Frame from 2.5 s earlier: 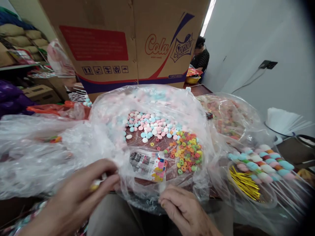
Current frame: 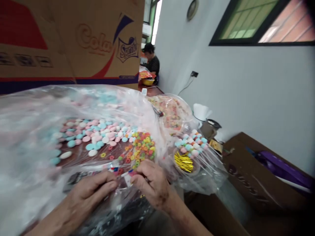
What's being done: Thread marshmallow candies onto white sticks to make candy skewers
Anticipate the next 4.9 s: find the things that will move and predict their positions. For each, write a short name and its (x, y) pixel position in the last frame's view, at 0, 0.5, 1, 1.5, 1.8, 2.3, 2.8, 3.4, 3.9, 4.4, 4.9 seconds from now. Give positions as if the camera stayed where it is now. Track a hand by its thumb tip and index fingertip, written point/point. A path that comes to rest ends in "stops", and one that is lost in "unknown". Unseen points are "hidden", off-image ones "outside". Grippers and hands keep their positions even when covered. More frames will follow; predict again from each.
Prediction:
mostly white marshmallow skewer: hidden (202, 141) (211, 143) (156, 167) (153, 166) (151, 172) (149, 173) (144, 181) (142, 177) (138, 180) (137, 181)
clear printed candy wrapper: (108, 186) (110, 185) (112, 185) (103, 190) (102, 191) (100, 194) (100, 191) (102, 195) (99, 196) (101, 194) (101, 194)
right hand: (136, 173)/(141, 182) (206, 154)/(204, 156) (228, 160)/(223, 160) (184, 172)/(178, 168) (180, 172)/(175, 167) (181, 174)/(173, 170) (182, 177)/(172, 173) (180, 176)/(168, 176) (173, 177)/(166, 178) (171, 178)/(162, 179) (168, 175)/(162, 179)

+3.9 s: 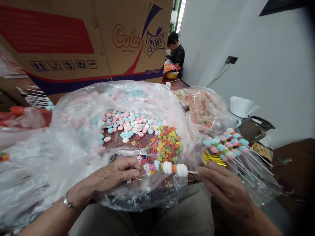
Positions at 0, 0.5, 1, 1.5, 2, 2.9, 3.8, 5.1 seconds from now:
mostly white marshmallow skewer: (168, 168) (166, 170) (165, 170) (160, 172) (159, 175) (159, 176) (157, 178) (153, 179)
clear printed candy wrapper: (134, 176) (135, 174) (134, 175) (131, 183) (132, 186) (129, 196) (130, 199) (128, 186)
left hand: (143, 174)/(136, 181) (142, 173)/(134, 177) (141, 171)/(134, 176) (147, 187)/(148, 183) (152, 190)/(150, 185) (152, 198)/(150, 188) (155, 200)/(153, 188) (149, 198)/(150, 183)
right hand: (204, 175)/(195, 174) (202, 175)/(191, 174) (198, 171)/(190, 174) (191, 168)/(186, 174) (192, 169)/(185, 171) (190, 167)/(191, 179) (190, 176)/(186, 185) (191, 182)/(183, 185)

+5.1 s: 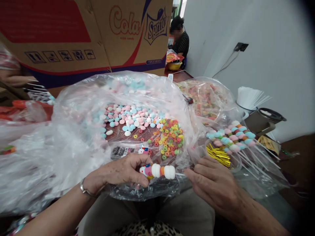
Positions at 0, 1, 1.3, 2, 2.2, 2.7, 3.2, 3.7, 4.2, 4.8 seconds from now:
mostly white marshmallow skewer: (156, 171) (154, 167) (151, 175) (151, 169) (149, 167) (148, 167) (148, 161) (150, 163) (151, 168) (151, 164)
clear printed candy wrapper: (130, 177) (130, 176) (127, 177) (137, 173) (137, 170) (139, 166) (139, 158) (141, 165) (138, 176) (142, 169)
left hand: (152, 189)/(152, 175) (155, 183)/(158, 166) (149, 202)/(149, 182) (149, 175)/(156, 168) (150, 179)/(155, 170) (146, 173)/(148, 168) (148, 155)/(148, 157) (152, 170)/(152, 166) (159, 200)/(157, 178) (159, 180)/(163, 165)
right hand: (194, 174)/(185, 177) (186, 167)/(184, 177) (183, 173)/(175, 172) (180, 172)/(182, 183) (180, 169)/(175, 176) (183, 174)/(174, 178) (185, 179)/(173, 184) (183, 168)/(176, 176) (184, 161)/(181, 172) (178, 166)/(176, 176)

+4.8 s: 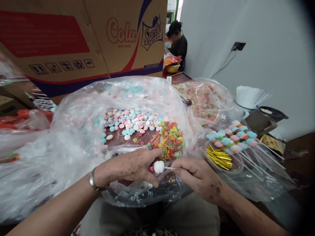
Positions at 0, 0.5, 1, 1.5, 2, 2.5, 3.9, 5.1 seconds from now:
mostly white marshmallow skewer: (149, 168) (148, 172) (151, 169) (150, 176) (149, 174) (137, 193) (150, 178) (162, 188)
clear printed candy wrapper: (140, 174) (142, 173) (150, 170) (150, 177) (149, 176) (135, 195) (150, 178) (161, 191)
left hand: (157, 185)/(161, 169) (151, 193)/(156, 177) unknown
right hand: (176, 169)/(174, 180) (178, 172)/(180, 183) (173, 165)/(172, 168) (165, 160)/(168, 166) (154, 163)/(162, 168) (159, 172)/(156, 177) (223, 152)/(217, 153) (186, 163)/(180, 166)

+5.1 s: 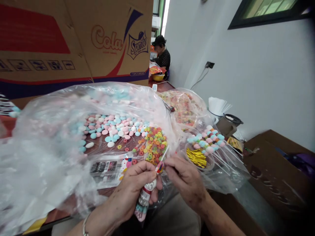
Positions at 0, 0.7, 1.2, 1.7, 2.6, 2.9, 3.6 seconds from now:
mostly white marshmallow skewer: (146, 193) (132, 192) (126, 186) (117, 176) hidden hidden hidden
clear printed candy wrapper: (145, 196) (131, 194) (125, 186) (117, 176) hidden hidden hidden
gold twist tie: (163, 170) hidden hidden (138, 159) hidden hidden hidden
left hand: (160, 171)/(156, 177) (154, 184)/(156, 182) (152, 168)/(154, 170) (108, 132)/(130, 149) unknown
right hand: (169, 165)/(164, 169) (151, 185)/(148, 181) (155, 165)/(153, 166) (145, 156)/(141, 164) (128, 192)/(132, 204) (126, 192)/(129, 204) (132, 173)/(135, 162)

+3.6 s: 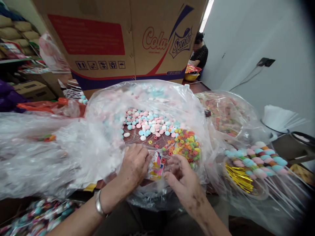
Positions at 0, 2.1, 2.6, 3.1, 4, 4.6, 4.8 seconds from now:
clear printed candy wrapper: (150, 164) (165, 173) hidden hidden (157, 174) (157, 180) (156, 176)
pink and blue marshmallow skewer: hidden (275, 157) (276, 157) (289, 162) (204, 174) (200, 179) (203, 180)
left hand: (150, 154)/(148, 161) (167, 171)/(165, 179) unknown
right hand: (165, 171)/(167, 161) (286, 187)/(274, 187) (294, 184)/(284, 182) outside/(307, 189) (246, 186)/(231, 177) (239, 187)/(226, 181) (244, 190)/(230, 183)

